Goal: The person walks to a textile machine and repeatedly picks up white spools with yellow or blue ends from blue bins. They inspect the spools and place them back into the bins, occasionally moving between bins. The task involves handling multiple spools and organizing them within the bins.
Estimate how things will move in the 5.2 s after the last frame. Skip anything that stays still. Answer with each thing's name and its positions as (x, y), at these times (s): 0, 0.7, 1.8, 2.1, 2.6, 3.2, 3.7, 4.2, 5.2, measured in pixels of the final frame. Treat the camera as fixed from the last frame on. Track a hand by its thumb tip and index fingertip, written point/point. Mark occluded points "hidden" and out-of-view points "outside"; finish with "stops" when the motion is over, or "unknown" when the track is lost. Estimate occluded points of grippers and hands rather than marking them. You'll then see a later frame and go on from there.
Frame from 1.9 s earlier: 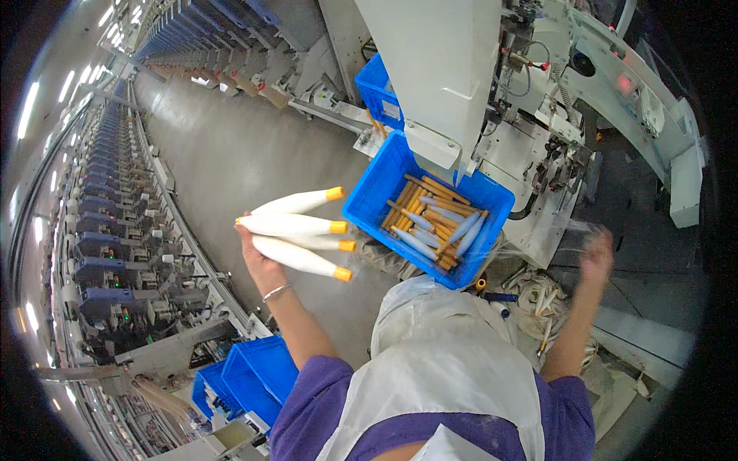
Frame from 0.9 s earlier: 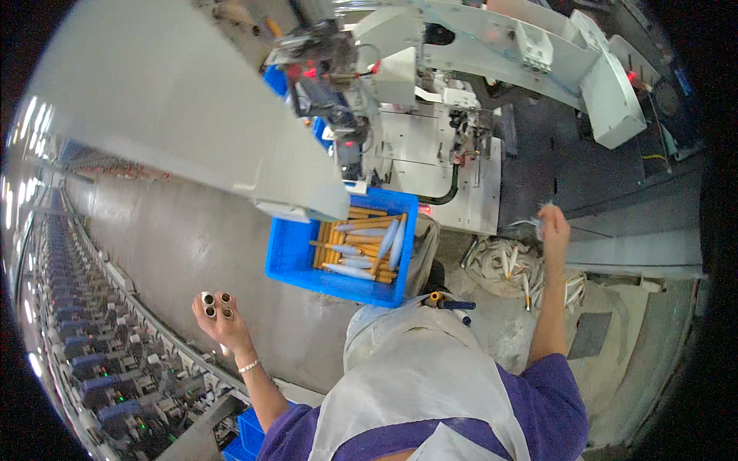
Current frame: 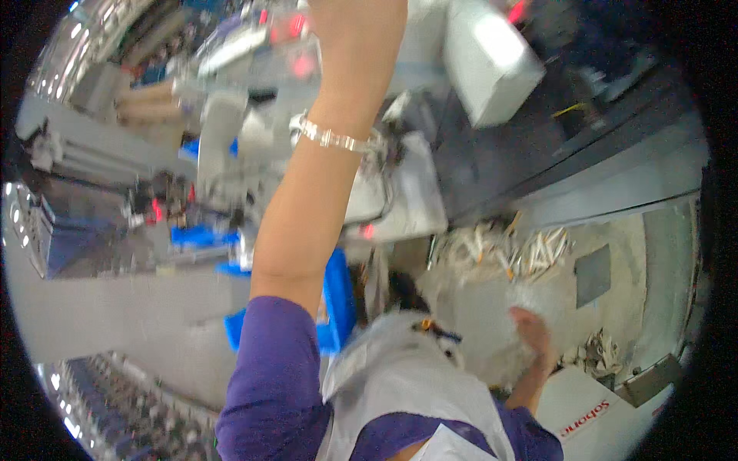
bunch of three white spools with yellow ends: hidden hidden (255, 359) (272, 366) (252, 408) (271, 398) (262, 411) (256, 409) (226, 385)
nearly empty yellow spool tube: hidden hidden hidden hidden hidden hidden hidden (316, 277) (395, 361)
left hand: outside (298, 322)/(301, 320) (213, 321)/(219, 316) (242, 348)/(253, 342) (228, 402)/(228, 402) (243, 383)/(245, 376) (237, 415)/(239, 407) (231, 412)/(236, 406) (200, 383)/(204, 373)
right hand: (519, 317)/(514, 313) (326, 302)/(325, 292) (293, 315)/(296, 303) (275, 349)/(260, 352) (329, 273)/(329, 265) (299, 311)/(308, 306) (304, 297)/(305, 291) (329, 287)/(331, 278) (397, 371)/(402, 372)

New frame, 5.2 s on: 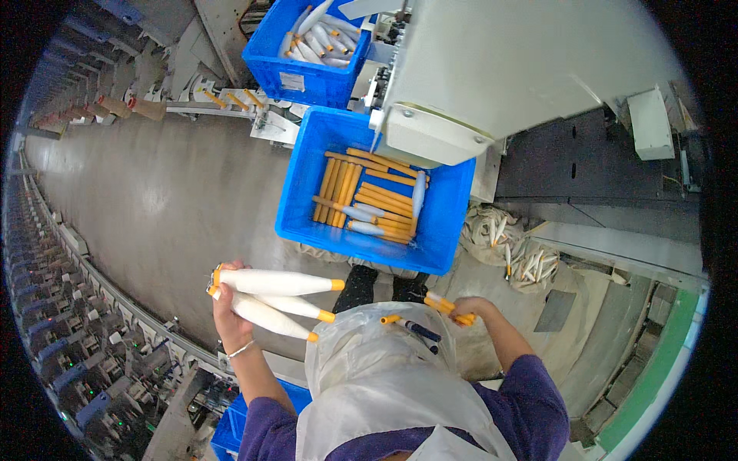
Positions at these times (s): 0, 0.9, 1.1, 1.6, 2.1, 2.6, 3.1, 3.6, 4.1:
bunch of three white spools with yellow ends: (274, 297) (316, 321) (358, 310) (315, 295) (366, 297) (390, 305) (362, 307) (312, 306) (314, 312)
left hand: (222, 287)/(230, 267) (260, 306)/(267, 287) (323, 283)/(327, 263) (247, 266)/(261, 249) (288, 277)/(301, 256) (347, 278)/(349, 255) (279, 299)/(287, 262) (234, 319)/(233, 282) (232, 325)/(233, 287)
right hand: (448, 319)/(451, 321) (565, 281)/(566, 276) (464, 289)/(455, 263) (447, 272)/(450, 282) (439, 294)/(431, 259) (430, 293)/(433, 280) (475, 303)/(476, 300) (517, 193)/(514, 192) (476, 226)/(470, 227)

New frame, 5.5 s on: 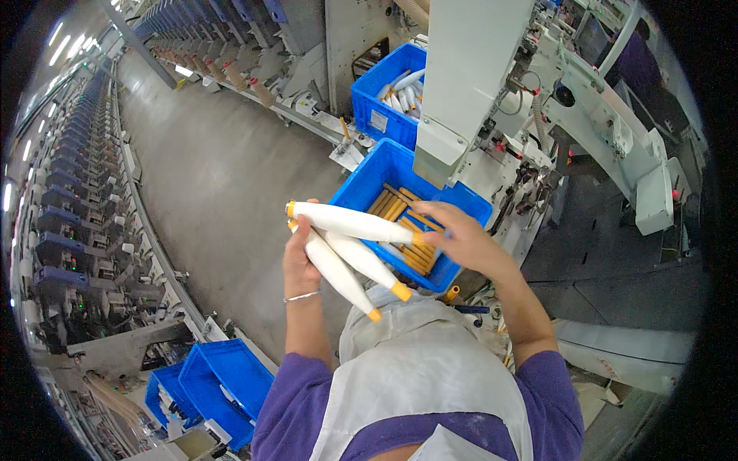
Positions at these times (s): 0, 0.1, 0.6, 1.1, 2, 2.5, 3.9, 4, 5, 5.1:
bunch of three white spools with yellow ends: (352, 251) (353, 254) (356, 253) (351, 244) (344, 246) (369, 237) (344, 214) (342, 213) stops
left hand: (300, 216)/(314, 202) (302, 217)/(317, 204) (304, 213)/(321, 207) (301, 211)/(314, 205) (293, 216)/(306, 210) (324, 198)/(336, 190) (295, 197)/(304, 188) (289, 197)/(298, 187) (282, 198)/(291, 184) (281, 198)/(289, 185)
right hand: (431, 233)/(424, 211) (396, 239)/(385, 215) (397, 232)/(393, 235) (547, 212)/(538, 210) (608, 242)/(604, 230) (461, 244)/(457, 216) (505, 271)/(503, 270) (548, 262)/(549, 261) (489, 246)/(483, 250) (542, 236)/(539, 238)

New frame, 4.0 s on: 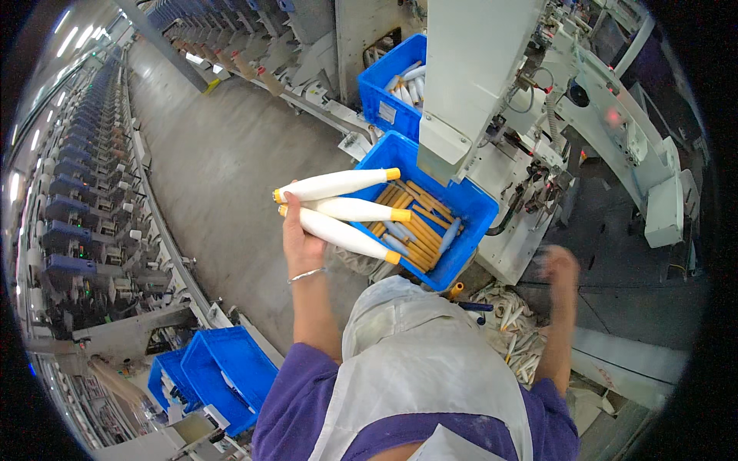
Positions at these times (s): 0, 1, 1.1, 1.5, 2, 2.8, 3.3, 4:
bunch of three white spools with yellow ends: (340, 210) (338, 207) (336, 205) (347, 219) (375, 236) (358, 223) (310, 235) (303, 214)
left hand: (286, 193)/(297, 182) (277, 195)/(288, 180) (276, 195)/(286, 180) (288, 189)/(302, 178) (318, 203)/(332, 188) (304, 195)/(315, 182) (247, 218)/(262, 202) (243, 190)/(258, 179)
right hand: (553, 268)/(554, 268) (491, 249)/(485, 253) (548, 242)/(544, 243) (600, 262)/(598, 255) (399, 227)/(384, 257) (506, 242)/(500, 254) (610, 295)/(610, 289) (603, 284)/(603, 283)

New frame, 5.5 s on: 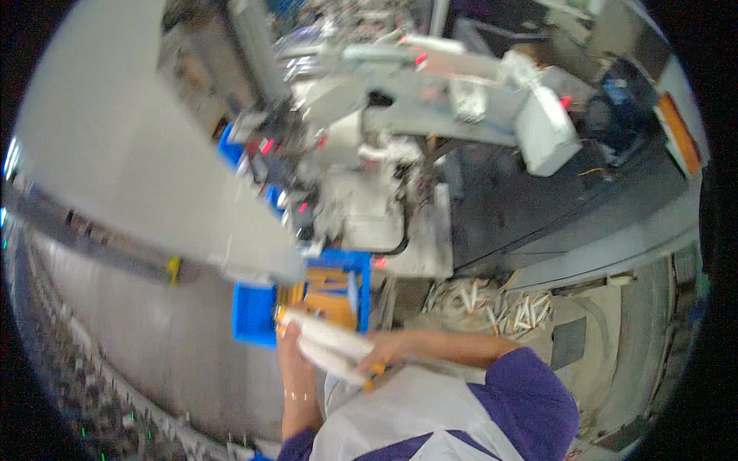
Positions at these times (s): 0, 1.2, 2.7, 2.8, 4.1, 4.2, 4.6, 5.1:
bunch of partly wound white spools with yellow ends: hidden hidden hidden hidden hidden hidden (309, 345) (299, 391)
left hand: (290, 321)/(302, 305) (300, 321)/(301, 311) (371, 288)/(371, 289) (371, 288)/(371, 289) (359, 286)/(361, 287) (345, 291)/(348, 292) (319, 353)/(328, 353) (313, 405)/(309, 398)
right hand: (365, 370)/(343, 363) (469, 342)/(470, 338) (419, 393)/(416, 393) (420, 394)/(417, 394) (426, 380)/(426, 377) (427, 366)/(426, 363) (338, 361)/(321, 343) (322, 417)/(317, 410)

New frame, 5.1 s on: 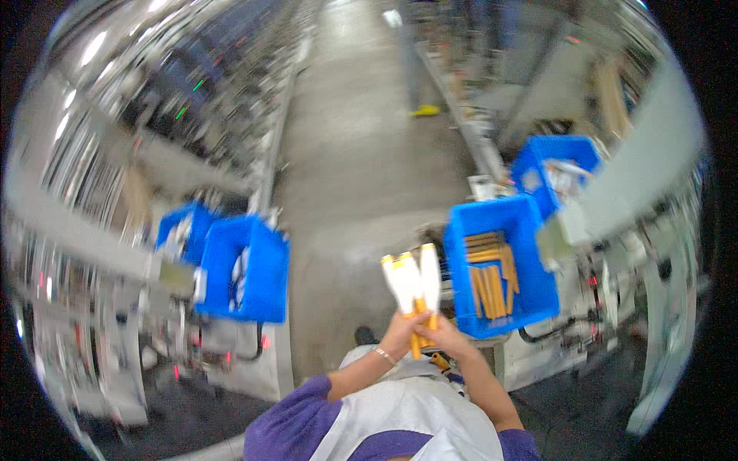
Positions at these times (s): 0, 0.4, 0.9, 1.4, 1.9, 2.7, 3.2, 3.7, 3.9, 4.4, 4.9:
bunch of partly wound white spools with yellow ends: (414, 290) (314, 280) (289, 243) (293, 264) (288, 281) (299, 310) (299, 328) stops
white spool with blue ends: hidden (254, 276) (254, 276) (254, 276) (254, 276) (254, 276) (254, 276) (254, 276) (274, 284) (243, 292) (263, 302)
white spool with blue ends: hidden (250, 259) (250, 259) (250, 259) (250, 259) (250, 259) (250, 259) (250, 259) (252, 261) (239, 265) (256, 306)
left hand: (426, 313)/(423, 305) (308, 287)/(310, 284) (274, 297)/(272, 281) (294, 301)/(296, 292) (283, 293)/(282, 283) (281, 282)/(294, 288) (291, 298)/(293, 298) (238, 288)/(243, 289) (262, 286)/(264, 296) (231, 298)/(235, 297) (248, 292)/(252, 299)
right hand: (414, 325)/(412, 316) (310, 317)/(312, 302) (290, 270)/(294, 267) (303, 235)/(293, 239) (292, 251)/(291, 254) (263, 242)/(262, 247) (322, 233)/(325, 235) (251, 234)/(249, 236) (256, 260)/(254, 262) (245, 264)/(247, 263) (256, 266)/(253, 269)

